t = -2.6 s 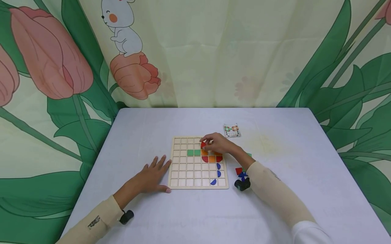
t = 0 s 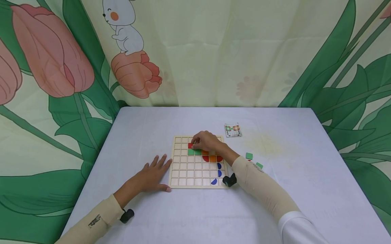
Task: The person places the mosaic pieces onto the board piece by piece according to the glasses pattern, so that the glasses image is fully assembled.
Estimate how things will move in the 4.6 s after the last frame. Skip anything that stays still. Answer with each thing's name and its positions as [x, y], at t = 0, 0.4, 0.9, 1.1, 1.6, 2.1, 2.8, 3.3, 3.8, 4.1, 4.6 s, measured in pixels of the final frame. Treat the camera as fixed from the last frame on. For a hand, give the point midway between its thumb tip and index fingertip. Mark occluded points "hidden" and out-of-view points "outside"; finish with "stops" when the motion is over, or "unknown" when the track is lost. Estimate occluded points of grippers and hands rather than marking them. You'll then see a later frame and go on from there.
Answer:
green square mosaic piece: [249, 156] [249, 156] [249, 156] [249, 156] [249, 155] [249, 156] [244, 152] [237, 145] [227, 143] [221, 143] [212, 142]
right hand: [193, 146] [197, 145] [223, 148] [233, 150] [250, 156] [250, 156] [246, 151] [239, 145] [228, 144] [223, 143] [214, 142]

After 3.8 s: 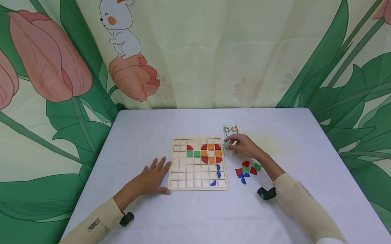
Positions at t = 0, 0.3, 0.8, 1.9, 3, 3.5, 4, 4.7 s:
green square mosaic piece: [226, 144] [220, 144] [210, 143] [191, 146] [184, 147] stops
right hand: [227, 145] [221, 145] [213, 144] [194, 146] [185, 148] [185, 149] [186, 148] [213, 145]

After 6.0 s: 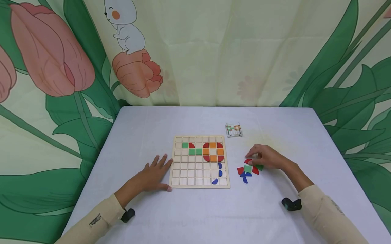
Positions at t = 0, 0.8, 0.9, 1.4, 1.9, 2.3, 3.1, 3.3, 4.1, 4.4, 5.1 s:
red quarter-circle mosaic piece: [248, 162] [249, 160] [249, 160] [246, 156] [237, 154] [228, 152] [210, 149] [206, 147] [192, 145] [188, 144] [180, 145]
right hand: [250, 162] [250, 163] [250, 163] [246, 161] [237, 156] [229, 154] [211, 150] [207, 148] [194, 145] [189, 145] [182, 146]

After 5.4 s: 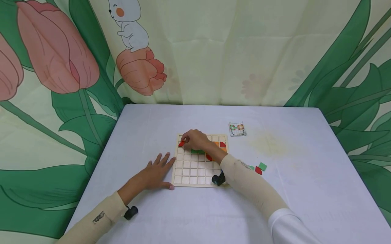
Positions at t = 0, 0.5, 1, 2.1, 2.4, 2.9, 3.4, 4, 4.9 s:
green square mosaic piece: [263, 167] [263, 167] [263, 167] [263, 167] [263, 167] [263, 166] [263, 166] [262, 166] [245, 158]
right hand: [184, 144] [185, 145] [186, 142] [241, 153] [256, 161] [265, 167] [265, 168] [265, 168] [247, 159]

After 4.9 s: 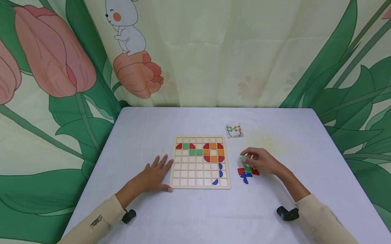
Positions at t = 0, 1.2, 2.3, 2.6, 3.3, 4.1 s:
green square mosaic piece: [243, 159] [211, 153] [190, 151] [188, 150] [181, 151] [178, 152]
right hand: [244, 160] [213, 154] [192, 152] [189, 151] [182, 152] [179, 153]

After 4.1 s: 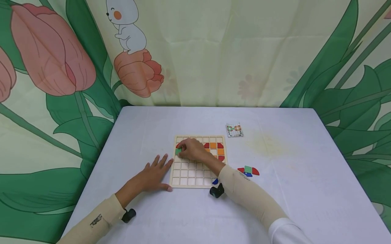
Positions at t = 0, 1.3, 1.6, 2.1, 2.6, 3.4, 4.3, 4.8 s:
red quarter-circle mosaic piece: [241, 169] [241, 169] [241, 169] [241, 169] [241, 169] [242, 169] [236, 165] [235, 163]
right hand: [179, 153] [190, 150] [208, 150] [232, 161] [238, 170] [241, 174] [234, 169] [233, 169]

